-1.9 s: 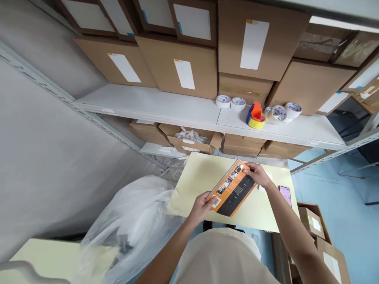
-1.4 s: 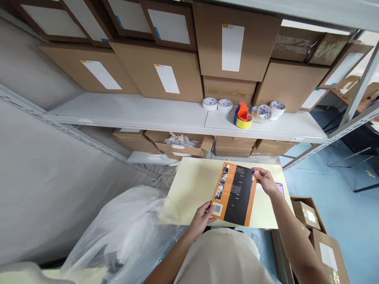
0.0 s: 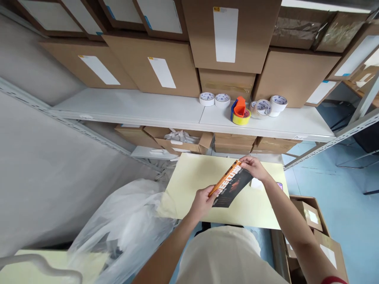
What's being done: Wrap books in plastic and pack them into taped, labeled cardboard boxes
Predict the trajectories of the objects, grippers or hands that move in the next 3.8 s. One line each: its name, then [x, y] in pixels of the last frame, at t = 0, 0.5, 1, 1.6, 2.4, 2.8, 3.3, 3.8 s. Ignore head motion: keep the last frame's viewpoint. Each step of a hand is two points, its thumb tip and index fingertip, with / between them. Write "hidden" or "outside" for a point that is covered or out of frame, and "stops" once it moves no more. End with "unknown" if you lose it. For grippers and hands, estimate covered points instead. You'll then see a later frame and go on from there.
black and orange book: [232, 185] [229, 183] [213, 187] [198, 187] [197, 176] [194, 175] [192, 172] [192, 172]
left hand: [220, 190]/[221, 190] [215, 186]/[215, 180] [201, 195]/[196, 186] [187, 194]/[183, 186] [184, 185]/[180, 175] [178, 183]/[176, 176] [208, 144]/[210, 138] [238, 109]/[236, 106]
right hand: [241, 164]/[240, 164] [245, 188]/[240, 179] [223, 191]/[222, 182] [201, 194]/[207, 186] [201, 186]/[206, 176] [201, 184]/[208, 177] [241, 141]/[247, 134] [241, 113]/[243, 111]

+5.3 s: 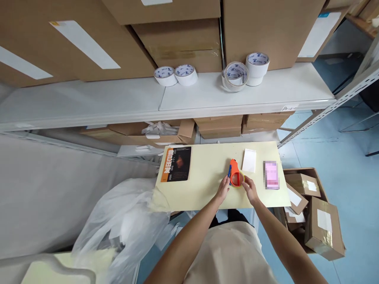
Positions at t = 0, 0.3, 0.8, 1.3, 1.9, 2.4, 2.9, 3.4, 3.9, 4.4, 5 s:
translucent white wrapping sheet: hidden hidden hidden hidden hidden hidden [90, 246] outside hidden outside [114, 240]
left hand: [229, 176]/[229, 174] [230, 180]/[229, 176] [198, 214]/[198, 206] [136, 282]/[139, 269] outside/[104, 283] [111, 237]/[118, 235] [112, 238]/[115, 238] outside outside outside [101, 215]/[109, 207]
right hand: [242, 181]/[243, 176] [243, 181]/[245, 176] [229, 196]/[230, 191] [157, 261]/[164, 253] [133, 246]/[137, 239] [132, 225]/[129, 221] [119, 235]/[121, 237] [97, 277]/[88, 263] outside outside/[12, 266] [201, 192]/[205, 185]

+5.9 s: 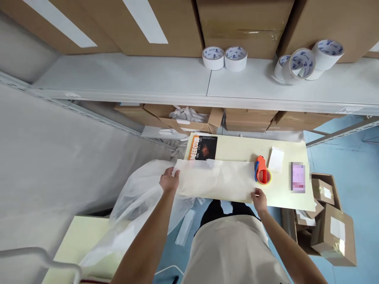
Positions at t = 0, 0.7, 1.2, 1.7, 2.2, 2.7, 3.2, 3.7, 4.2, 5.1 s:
black and orange book: [203, 150] [203, 150] [203, 150] [203, 152] [198, 138] [228, 181] [235, 181] stops
translucent white wrapping sheet: [216, 179] [216, 181] [204, 179] [204, 179] [204, 179] [204, 179] [204, 179] [204, 179] [206, 178] [203, 186]
left hand: [179, 171]/[176, 168] [206, 195]/[199, 178] [200, 173]/[194, 162] [195, 159]/[195, 155] [187, 146]/[187, 142] [218, 182]/[219, 175] [223, 187]/[222, 175] [223, 190]/[229, 180] [226, 192]/[229, 179] [232, 183]/[238, 179]

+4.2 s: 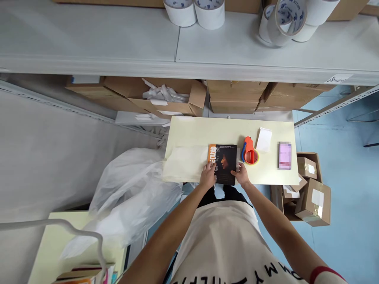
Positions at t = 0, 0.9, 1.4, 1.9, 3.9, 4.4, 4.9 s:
black and orange book: [223, 164] [220, 162] [209, 162] [209, 163] [195, 161] [190, 144] [189, 137]
translucent white wrapping sheet: [191, 163] [186, 169] [196, 165] [200, 164] [190, 163] [186, 146] [187, 139]
left hand: [214, 175]/[217, 163] [216, 166]/[223, 162] [197, 165]/[200, 161] [194, 165]/[192, 157] [184, 171]/[183, 169] [180, 153]/[179, 151] [179, 154]/[172, 147]
right hand: [231, 171]/[235, 163] [214, 171]/[219, 162] [211, 174]/[213, 165] [215, 179]/[215, 167] [198, 179]/[206, 169] [192, 159]/[197, 153] [193, 157]/[202, 148]

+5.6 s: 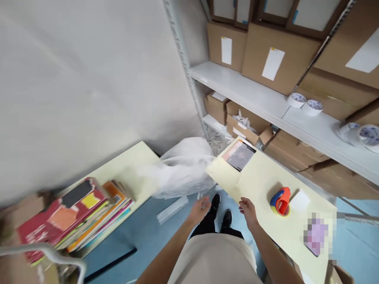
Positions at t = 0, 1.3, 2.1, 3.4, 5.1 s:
brown cardboard box with white labels: [30, 217] [30, 217] outside hidden outside
right hand: [239, 202]/[240, 200] outside outside/[75, 269] unknown

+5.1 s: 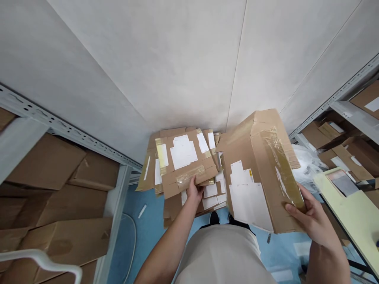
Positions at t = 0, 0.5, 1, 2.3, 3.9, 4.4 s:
brown cardboard box with white labels: [259, 174] [265, 180] [272, 183] outside outside outside
right hand: [285, 201]/[284, 178] [292, 197]/[294, 177] [306, 205]/[307, 186] outside outside unknown

